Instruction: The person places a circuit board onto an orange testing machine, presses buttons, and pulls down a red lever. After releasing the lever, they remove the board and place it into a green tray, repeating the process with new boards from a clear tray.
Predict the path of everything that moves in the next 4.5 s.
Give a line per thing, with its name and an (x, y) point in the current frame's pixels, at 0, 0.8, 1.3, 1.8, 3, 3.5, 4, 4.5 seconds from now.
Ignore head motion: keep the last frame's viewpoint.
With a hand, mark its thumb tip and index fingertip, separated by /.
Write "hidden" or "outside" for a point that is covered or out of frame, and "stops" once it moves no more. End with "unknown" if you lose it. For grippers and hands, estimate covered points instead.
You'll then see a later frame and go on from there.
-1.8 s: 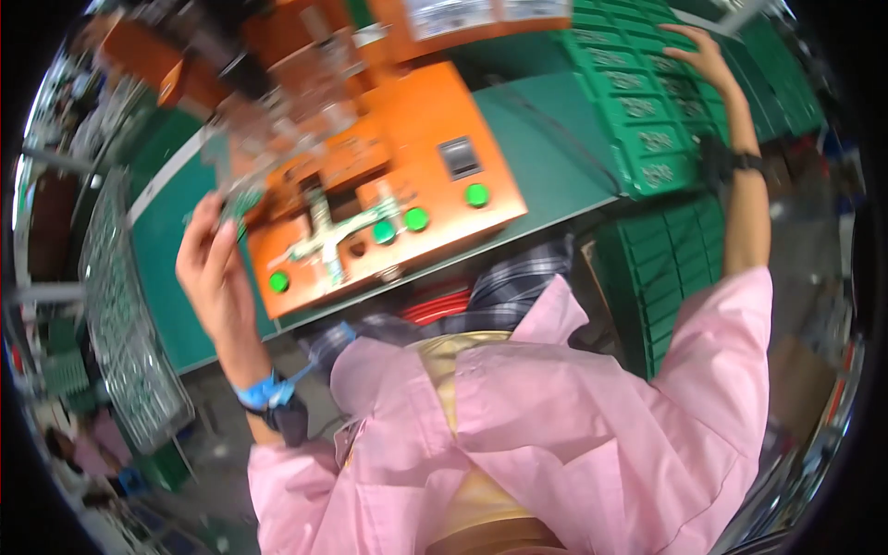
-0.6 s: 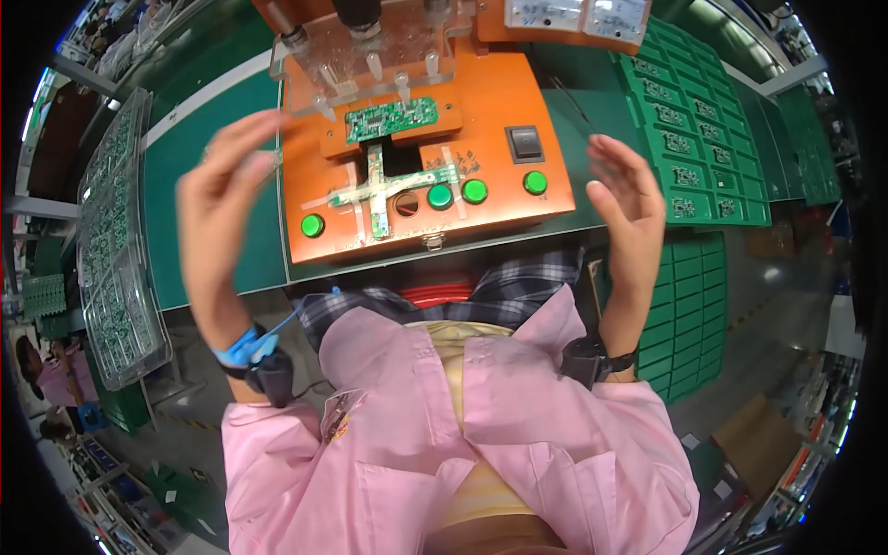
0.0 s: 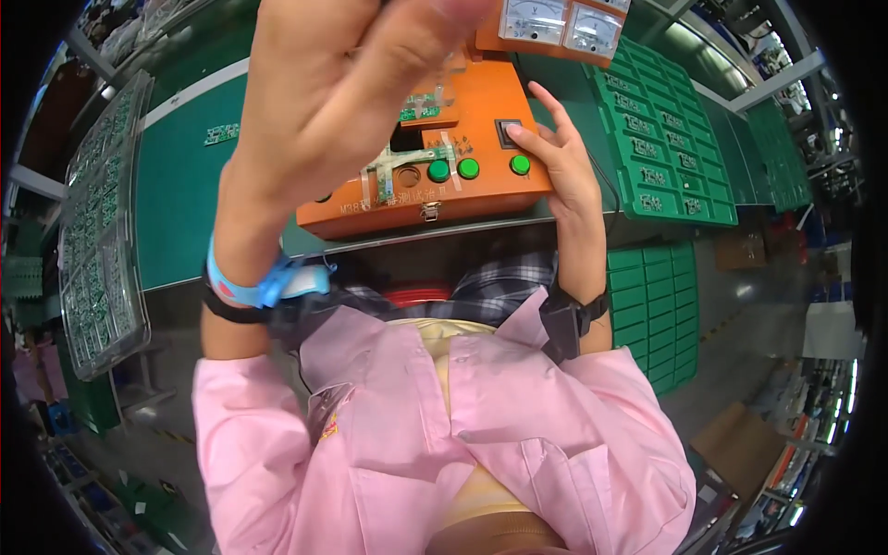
green circuit board: (419, 108) (419, 108) (419, 108) (419, 108) (396, 106) (500, 114) (615, 68) hidden
green circuit board: (270, 149) (270, 149) (270, 149) (270, 149) (270, 149) (266, 142) (304, 135) (402, 107)
left hand: outside (311, 163)/(291, 118) (317, 178)/(279, 119) (324, 172)/(283, 115) unknown
right hand: (524, 117)/(523, 88) (421, 232)/(433, 180) (417, 232)/(434, 183) (514, 109)/(527, 85) (428, 103)/(429, 72) (496, 126)/(494, 85) (614, 75)/(614, 56) (606, 134)/(623, 90)

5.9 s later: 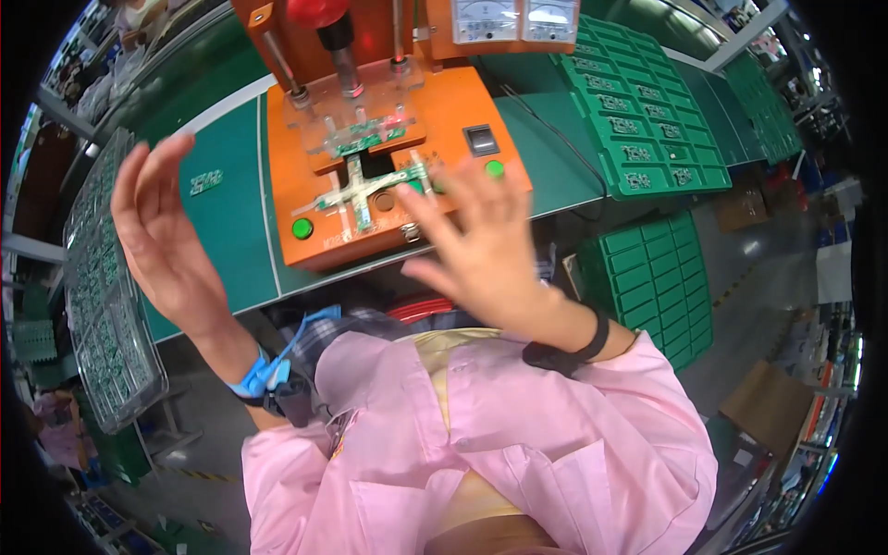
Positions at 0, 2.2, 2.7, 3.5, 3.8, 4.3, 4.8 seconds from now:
green circuit board: (368, 137) (368, 137) (354, 128) (580, 31) hidden hidden hidden
green circuit board: (205, 182) hidden (202, 178) (282, 168) (360, 128) (365, 134) (365, 134)
left hand: (125, 222)/(142, 136) outside (189, 194)/(190, 175) (258, 192)/(251, 170) (332, 165)/(325, 139) (297, 151)/(300, 128) unknown
right hand: (431, 238)/(427, 164) (395, 130)/(400, 84) (345, 143)/(352, 118) (567, 37)/(564, 22) (620, 39)/(618, 18) (555, 189)/(556, 155) (512, 126)/(509, 99)

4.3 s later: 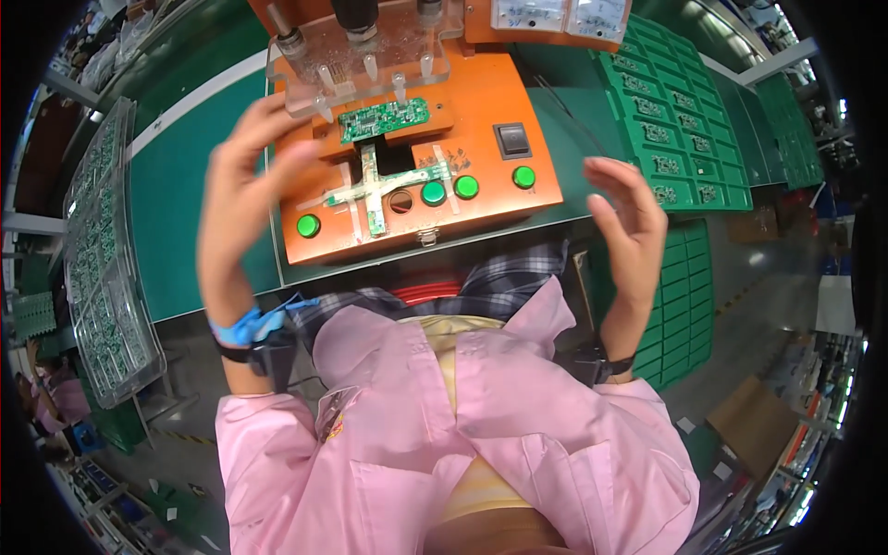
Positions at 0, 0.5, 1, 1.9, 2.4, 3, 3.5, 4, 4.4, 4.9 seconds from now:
right hand: (582, 200)/(587, 164) (543, 126)/(541, 93) (505, 162)/(532, 101) (412, 241)/(428, 196) (500, 122)/(505, 99) (448, 250)/(387, 210) (430, 268)/(386, 203) (439, 268)/(379, 221) (443, 240)/(414, 182) (398, 130)/(408, 83)

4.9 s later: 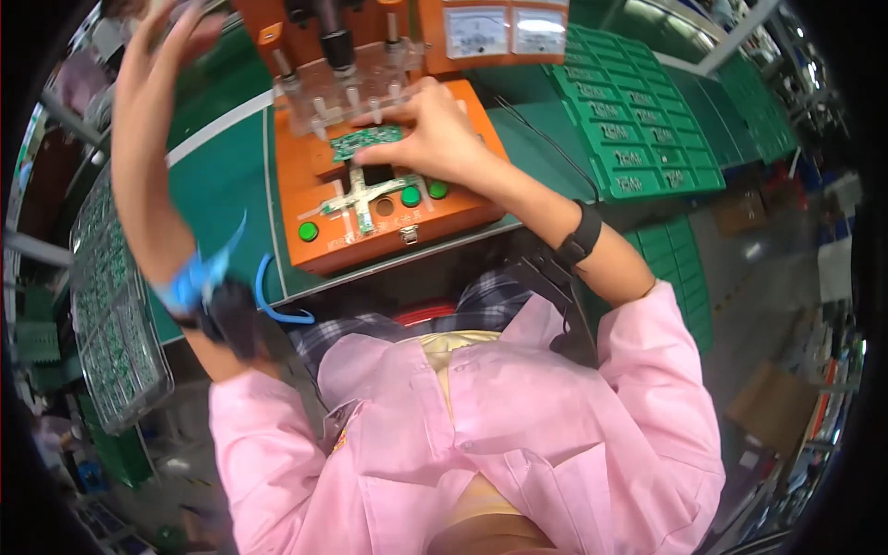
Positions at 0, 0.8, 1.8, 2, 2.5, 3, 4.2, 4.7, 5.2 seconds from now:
green circuit board: (366, 142) (643, 73) hidden hidden hidden hidden hidden hidden hidden
green circuit board: hidden hidden hidden hidden hidden (130, 261) (231, 195) (205, 165) (155, 157)
left hand: (227, 10)/outside (123, 389)/(109, 382) (155, 354)/(143, 340) (114, 262)/(111, 238) (124, 250)/(124, 219) (134, 285)/(131, 250) (245, 215)/(245, 204) (205, 172)/(205, 168) (157, 160)/(161, 171)
right hand: (384, 152)/(389, 112) (642, 88)/(632, 64) (658, 97)/(667, 82) (650, 118)/(657, 106) (653, 150)/(657, 140) (636, 144)/(639, 134) (637, 162)/(642, 150) (637, 178)/(644, 164) (613, 160)/(623, 144)

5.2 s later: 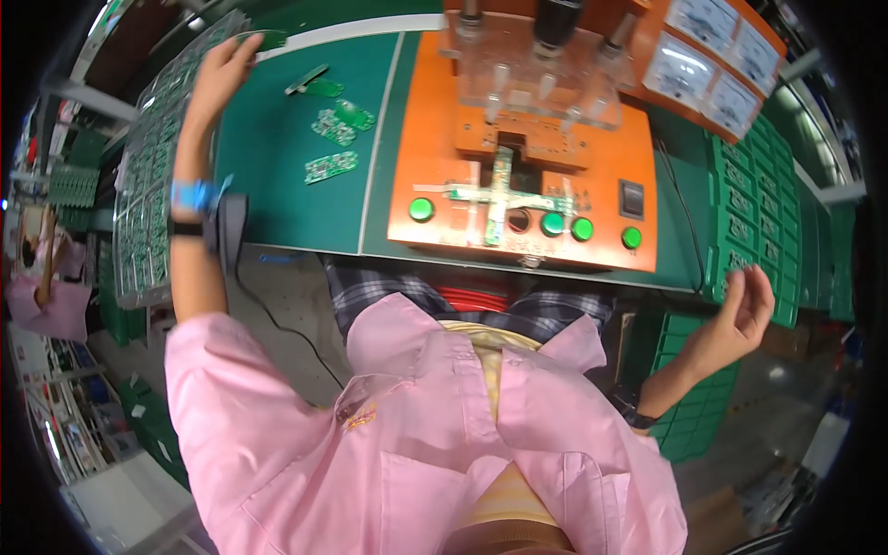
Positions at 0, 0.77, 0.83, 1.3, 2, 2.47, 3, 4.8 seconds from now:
green circuit board: (264, 40) (493, 206) (476, 152) (522, 128) stops
left hand: (265, 44)/(266, 56) (457, 230)/(467, 171) (450, 184)/(457, 129) (474, 143)/(469, 105) (657, 180)/(705, 68) (284, 146)/(289, 103) (411, 174)/(386, 117) unknown
right hand: (734, 273)/(749, 264) (530, 246)/(546, 214) (549, 241)/(569, 208) (668, 230)/(688, 210) (639, 171)/(645, 137) (496, 278)/(533, 219) (494, 260)/(544, 214) (562, 155)/(574, 116)

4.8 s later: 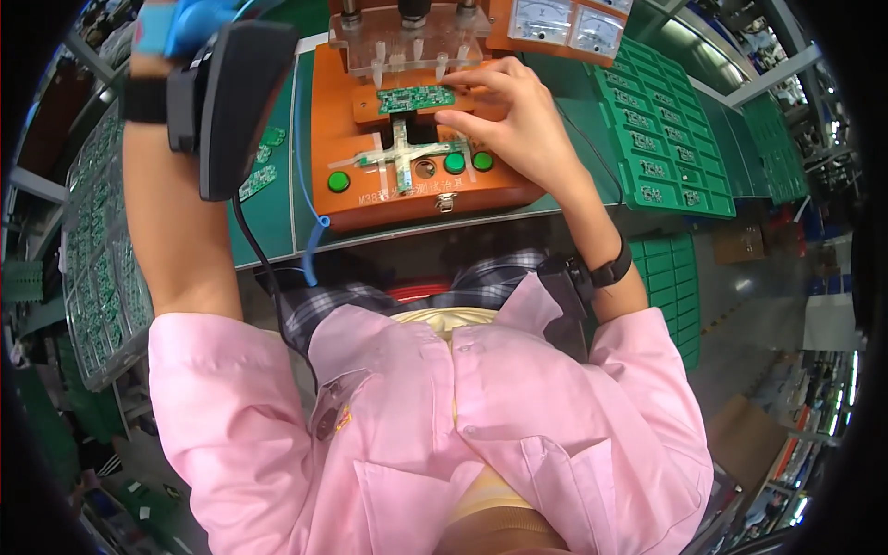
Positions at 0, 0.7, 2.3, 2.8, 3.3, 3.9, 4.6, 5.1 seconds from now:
green circuit board: (415, 99) (562, 140) hidden hidden hidden hidden hidden hidden
green circuit board: (258, 182) (250, 182) (434, 94) stops
right hand: (457, 111)/(459, 77) (571, 144)/(570, 108) (577, 206)/(588, 166) (554, 139)/(552, 106) (523, 119)/(536, 87) (446, 222)/(457, 168) (469, 198)/(485, 152) (483, 166)/(479, 116)

